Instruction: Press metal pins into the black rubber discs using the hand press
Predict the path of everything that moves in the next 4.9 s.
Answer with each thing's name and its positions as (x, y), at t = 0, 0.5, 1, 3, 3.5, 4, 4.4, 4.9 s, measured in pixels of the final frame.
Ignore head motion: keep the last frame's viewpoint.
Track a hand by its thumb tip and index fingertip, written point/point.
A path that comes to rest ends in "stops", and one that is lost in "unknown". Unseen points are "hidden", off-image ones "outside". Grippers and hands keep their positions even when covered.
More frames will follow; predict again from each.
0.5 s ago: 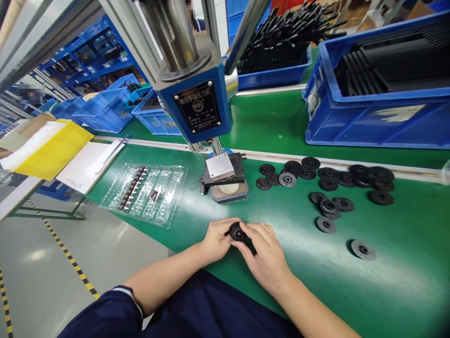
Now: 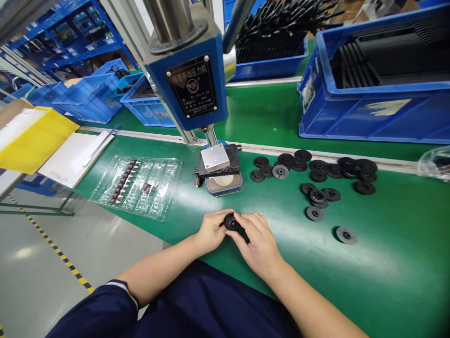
press lever with red knob: (238, 23) (238, 23) (238, 23) hidden hidden (331, 117) (314, 123) (299, 133)
pin assembly with black disc: (231, 222) (233, 221) (238, 218) (204, 139) (204, 143) stops
left hand: (233, 223)/(240, 218) (233, 224)/(240, 219) (240, 224)/(237, 217) (214, 148)/(216, 141) (214, 148)/(216, 145) (215, 149)/(216, 144) (216, 149)/(215, 146) (217, 149)/(214, 148)
right hand: (232, 230)/(234, 216) (232, 230)/(233, 216) (254, 212)/(248, 204) unknown

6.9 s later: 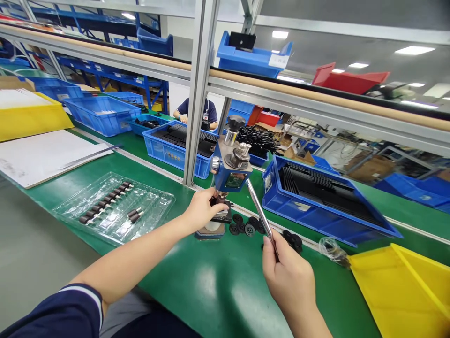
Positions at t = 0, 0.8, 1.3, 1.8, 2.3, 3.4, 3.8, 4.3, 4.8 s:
press lever with red knob: (261, 214) (266, 161) stops
pin assembly with black disc: (217, 200) (219, 228) (214, 272) (214, 273) (214, 275) (213, 276) (215, 279) (215, 279) (216, 284)
left hand: (228, 206)/(220, 203) (224, 227)/(220, 224) (210, 268)/(216, 269) (211, 269)/(215, 269) (211, 272)/(214, 269) (209, 273)/(213, 267) (210, 275)/(215, 270) (210, 274)/(214, 270) (211, 282)/(216, 275)

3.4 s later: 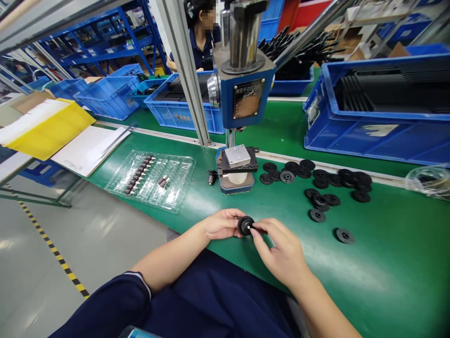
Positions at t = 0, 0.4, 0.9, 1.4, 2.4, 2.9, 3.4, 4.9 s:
pin assembly with black disc: (245, 225) (248, 228) (247, 228) (250, 233) hidden hidden hidden (204, 191)
left hand: (240, 223)/(245, 218) (242, 225)/(247, 220) (241, 224)/(247, 220) (244, 231)/(249, 225) (248, 231)/(256, 225) (245, 237)/(250, 229) (165, 183)/(167, 181) (213, 193)/(210, 183)

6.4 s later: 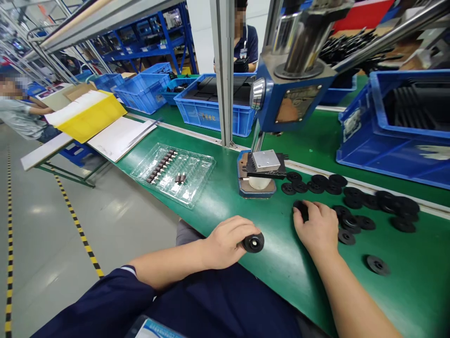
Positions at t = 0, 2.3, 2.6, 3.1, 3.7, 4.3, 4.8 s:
pin assembly with black disc: (253, 242) hidden (221, 196) stops
dark cylindrical metal pin: (179, 178) (218, 190) (217, 198) (233, 200) (259, 221) (254, 218) (249, 215)
black rubber disc: (301, 209) (301, 215) (290, 219) (290, 218) (276, 224) (263, 218) (259, 215)
left hand: (247, 237)/(257, 229) (219, 196)/(221, 188) (220, 203)/(222, 197) (237, 203)/(240, 196) (264, 228)/(266, 222) (262, 225)/(261, 219) (260, 222)/(258, 214)
right hand: (295, 208)/(303, 202) (292, 217)/(296, 211) (284, 220)/(286, 215) (285, 218)/(287, 214) (273, 228)/(270, 213) (263, 238)/(268, 214) (301, 232)/(300, 222)

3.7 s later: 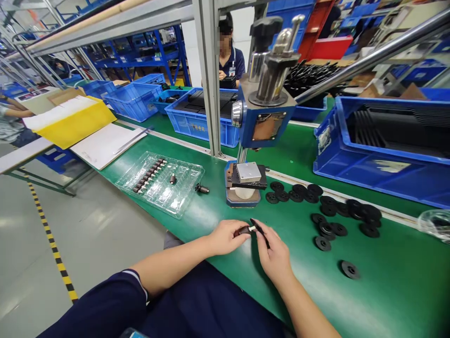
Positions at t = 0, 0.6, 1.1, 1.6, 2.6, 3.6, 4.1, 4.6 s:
dark cylindrical metal pin: (243, 230) (240, 227) (233, 223) (230, 220) (236, 226) (243, 226) stops
black rubber disc: (259, 232) (247, 227) (244, 224) (238, 219) (242, 227) stops
black rubber disc: hidden hidden (285, 242) (259, 230) (248, 230) stops
left hand: (249, 237)/(251, 230) (247, 233)/(246, 227) (244, 230)/(243, 223) (243, 227)/(239, 219) (244, 231)/(249, 225) stops
right hand: (257, 236)/(254, 221) (247, 246)/(251, 222) (282, 240)/(282, 230) (252, 229)/(260, 222) (247, 237)/(251, 223) (244, 238)/(251, 226) stops

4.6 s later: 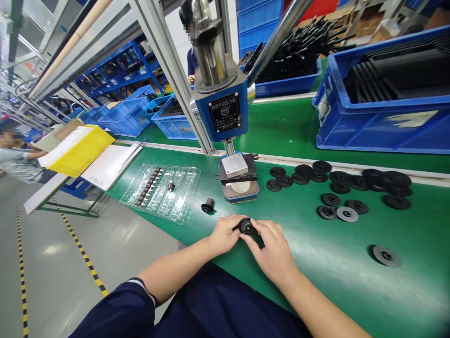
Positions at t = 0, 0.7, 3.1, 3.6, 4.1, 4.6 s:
press lever with red knob: (276, 39) (276, 39) hidden (314, 137) (310, 141) (309, 154)
dark cylindrical metal pin: (237, 226) (223, 198) (227, 152) (227, 154) stops
black rubber disc: (244, 225) (235, 203) (235, 165) stops
black rubber disc: (247, 227) (237, 207) hidden hidden hidden hidden
left hand: (245, 227)/(254, 222) (233, 204)/(228, 194) (238, 156)/(237, 158) stops
right hand: (245, 234)/(250, 223) (272, 213)/(267, 209) unknown

